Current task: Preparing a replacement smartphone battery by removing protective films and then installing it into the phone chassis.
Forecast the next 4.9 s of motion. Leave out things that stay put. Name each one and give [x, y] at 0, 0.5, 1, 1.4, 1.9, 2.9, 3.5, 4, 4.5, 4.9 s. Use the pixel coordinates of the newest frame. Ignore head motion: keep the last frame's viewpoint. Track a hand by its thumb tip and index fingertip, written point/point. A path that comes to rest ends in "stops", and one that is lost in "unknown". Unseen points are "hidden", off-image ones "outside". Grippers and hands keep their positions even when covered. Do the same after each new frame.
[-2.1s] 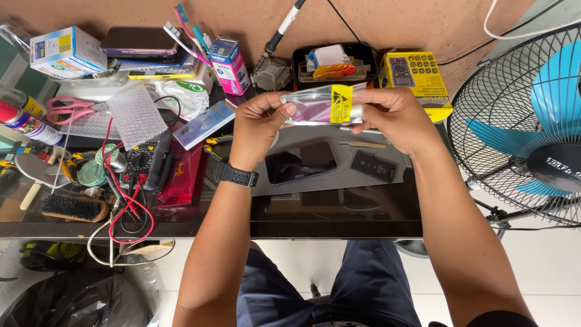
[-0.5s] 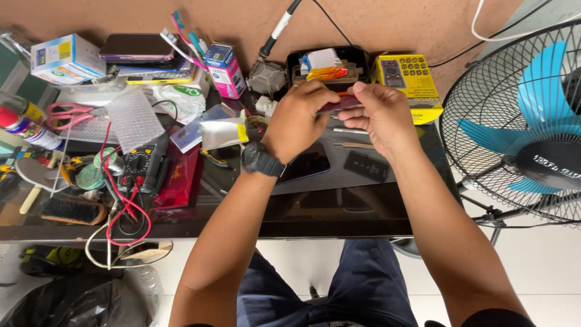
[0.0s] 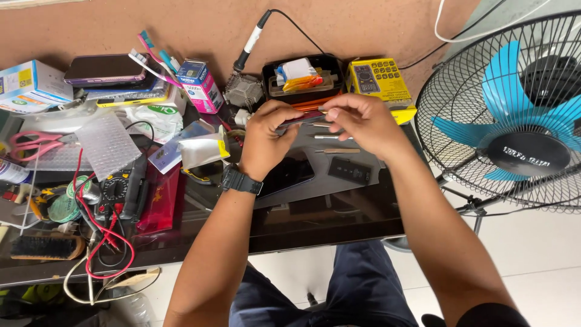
black phone battery with purple film: [303, 119] [305, 129] [305, 126] [287, 114] [275, 108] [273, 120] [274, 118] [283, 118] [289, 117] [290, 116]
black phone battery with purple film: [350, 171] [348, 171] [355, 158] [360, 89] [307, 98] [290, 121] [290, 120] [297, 117] [303, 115] [305, 113]
left hand: [298, 118]/[303, 112] [309, 132]/[314, 126] [309, 132]/[314, 124] [290, 110]/[287, 103] [275, 101]/[282, 91] [285, 117]/[278, 110] [287, 121]/[284, 112] [287, 119]/[290, 113] [289, 116]/[295, 114] [289, 116]/[295, 111]
right hand: [330, 113]/[324, 110] [352, 178]/[349, 160] [366, 160]/[360, 156] [369, 92]/[367, 87] [313, 103]/[313, 83] [303, 115]/[303, 117] [305, 116]/[306, 114] [298, 113]/[305, 108] [304, 108]/[311, 105] [304, 112]/[311, 104]

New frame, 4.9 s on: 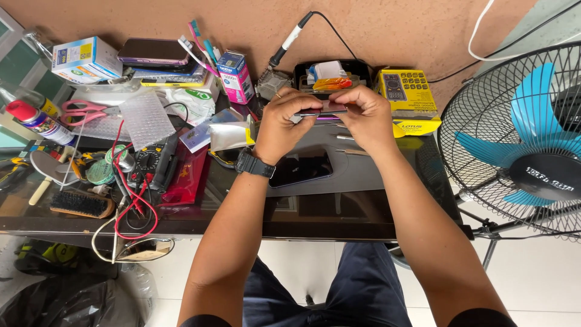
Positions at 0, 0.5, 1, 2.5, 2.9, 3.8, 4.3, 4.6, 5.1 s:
left hand: [316, 109]/[322, 104] [312, 109]/[316, 103] [311, 111]/[317, 108] [310, 115]/[306, 93] [309, 116]/[306, 93] stops

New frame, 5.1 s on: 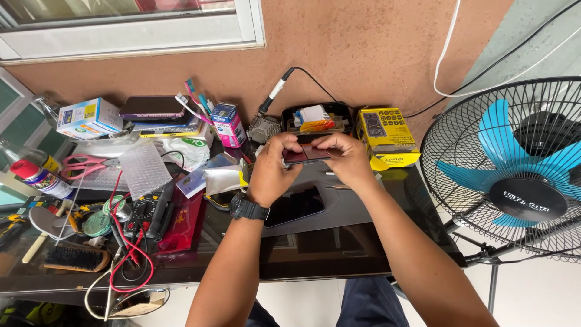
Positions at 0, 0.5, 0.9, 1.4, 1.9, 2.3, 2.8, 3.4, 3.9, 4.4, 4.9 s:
black phone battery with purple film: [299, 154] [298, 155] [298, 155] [301, 155] [301, 155] [300, 156] [303, 156] [307, 158] [313, 157] [294, 159] [285, 144]
black phone battery with purple film: [314, 153] [314, 152] [314, 153] [317, 153] [316, 154] [315, 154] [318, 154] [319, 156] [325, 156] [355, 167] [360, 193]
left hand: [296, 160]/[294, 140] [296, 160]/[294, 140] [297, 160]/[294, 141] [298, 160]/[295, 141] [298, 160]/[294, 140] [298, 160]/[294, 140] [301, 162]/[297, 141] [302, 161]/[304, 147] [306, 158]/[313, 150] [301, 157]/[302, 143] [282, 143]/[278, 134]
right hand: [313, 152]/[318, 146] [312, 151]/[317, 145] [311, 151]/[317, 145] [314, 153]/[319, 147] [313, 153]/[318, 147] [313, 153]/[318, 147] [311, 153]/[318, 147] [314, 159]/[319, 150] [317, 158]/[322, 149] [350, 174]/[357, 172] [361, 197]/[368, 190]

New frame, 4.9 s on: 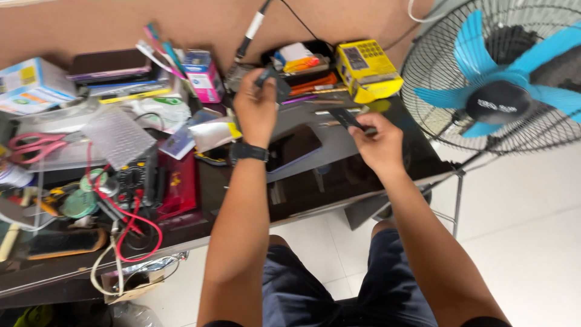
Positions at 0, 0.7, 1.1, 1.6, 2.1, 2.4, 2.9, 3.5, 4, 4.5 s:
black phone battery with purple film: [272, 80] [308, 99] [288, 91] [264, 80] [261, 79] [237, 66] [193, 120] [188, 125] [185, 130] [195, 128]
black phone battery with purple film: [352, 122] [353, 113] [352, 116] [338, 121] [339, 121] [340, 123] [335, 127] [333, 132] stops
left hand: [269, 80]/[263, 70] [292, 101]/[286, 89] [276, 96]/[275, 82] [257, 88]/[252, 73] [254, 88]/[249, 75] [229, 74]/[221, 61] [180, 122]/[181, 113] [196, 141]/[195, 130] [196, 140]/[198, 137] [191, 144]/[194, 137]
right hand: [353, 126]/[360, 117] [357, 122]/[360, 114] [356, 124]/[359, 116] [347, 127]/[345, 119] [346, 128]/[345, 118] [346, 128]/[347, 119] [342, 131]/[343, 122] [340, 138]/[340, 127] stops

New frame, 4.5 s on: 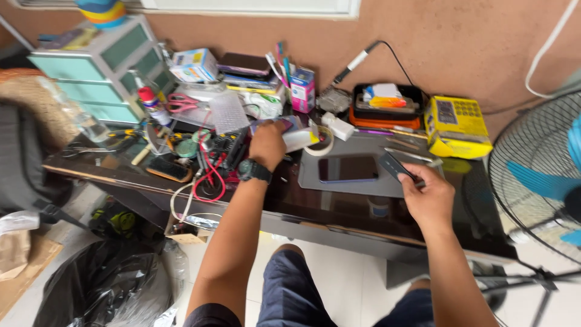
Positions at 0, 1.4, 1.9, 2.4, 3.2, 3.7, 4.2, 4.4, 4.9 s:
left hand: [276, 136]/[281, 131] [361, 175]/[366, 158] [374, 169]/[384, 169] [371, 166]/[378, 174] [375, 173]/[391, 172] [376, 174]/[385, 175] [373, 172]/[378, 176] [376, 174]/[381, 167] [383, 182]/[385, 155]
right hand: [403, 177]/[406, 166] [410, 174]/[408, 165] [406, 178]/[409, 173] [408, 178]/[411, 177] [410, 177]/[412, 178] [408, 179]/[414, 180] [403, 178]/[412, 176] stops

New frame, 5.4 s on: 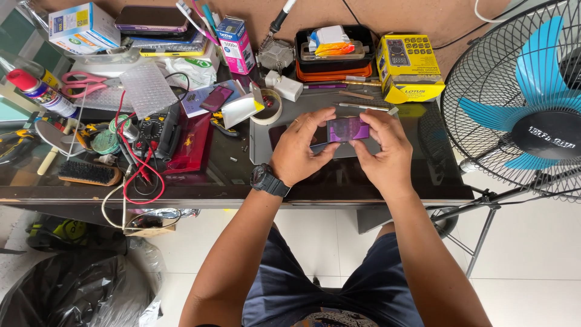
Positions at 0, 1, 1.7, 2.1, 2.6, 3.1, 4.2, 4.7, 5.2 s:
black phone battery with purple film: [349, 129] [341, 116] [326, 65] stops
left hand: [335, 143]/[333, 108] [337, 130]/[332, 94] [331, 75]/[337, 59] [334, 78]/[337, 63] [334, 81]/[339, 63] [334, 82]/[340, 59] [330, 74]/[337, 64] stops
right hand: [352, 138]/[364, 114] [343, 134]/[355, 114] [326, 89]/[335, 75] [334, 93]/[335, 79] [335, 96]/[335, 82] [338, 91]/[339, 74] [337, 90]/[332, 85] stops

